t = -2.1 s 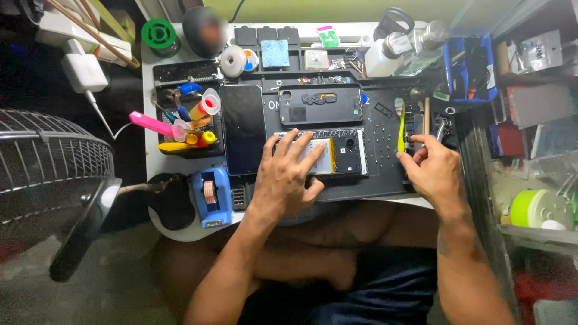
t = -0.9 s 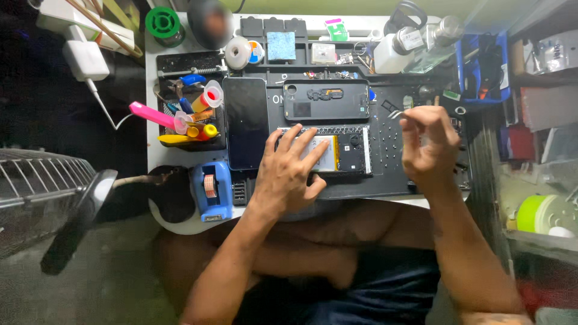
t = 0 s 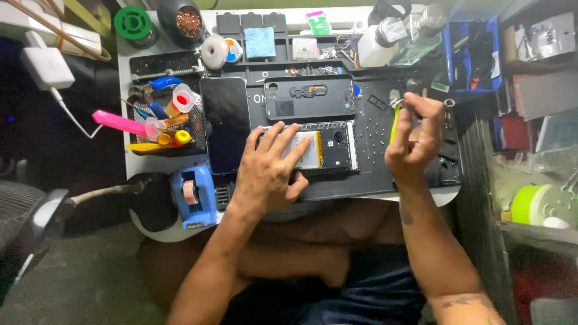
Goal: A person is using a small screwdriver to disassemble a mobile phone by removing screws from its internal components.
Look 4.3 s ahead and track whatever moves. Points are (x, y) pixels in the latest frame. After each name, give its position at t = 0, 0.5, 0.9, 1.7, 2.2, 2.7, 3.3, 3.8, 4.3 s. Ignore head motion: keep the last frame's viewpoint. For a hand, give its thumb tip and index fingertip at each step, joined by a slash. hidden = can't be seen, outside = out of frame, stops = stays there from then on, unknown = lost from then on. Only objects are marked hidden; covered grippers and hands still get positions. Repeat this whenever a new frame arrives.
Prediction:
curved metal tweezers: (411, 107) (371, 127) (360, 127) (347, 129) (344, 133) (369, 120) (370, 120) (378, 122) (378, 145)
left hand: (296, 175)/(311, 137) (307, 173)/(308, 138) (310, 173)/(306, 139) (309, 172)/(312, 150) stops
right hand: (409, 109)/(407, 95) (361, 125)/(353, 121) (353, 129)/(347, 126) (338, 132)/(332, 128) (337, 133)/(332, 131) (356, 126)/(354, 119) (360, 124)/(359, 116) (365, 125)/(365, 118) (365, 149)/(366, 141)

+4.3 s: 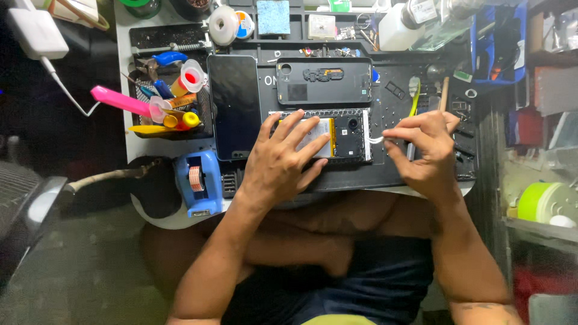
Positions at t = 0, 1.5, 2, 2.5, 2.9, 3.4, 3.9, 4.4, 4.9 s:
curved metal tweezers: (397, 136) (367, 158) (371, 158) (368, 162) (369, 163) (368, 161) (370, 162) (369, 160) (377, 160)
right hand: (383, 140)/(384, 132) (353, 160)/(358, 154) (357, 159)/(364, 153) (354, 163)/(357, 156) (354, 163)/(360, 157) (354, 163)/(360, 157) (356, 162)/(362, 158) (353, 162)/(360, 156) (363, 159)/(368, 153)

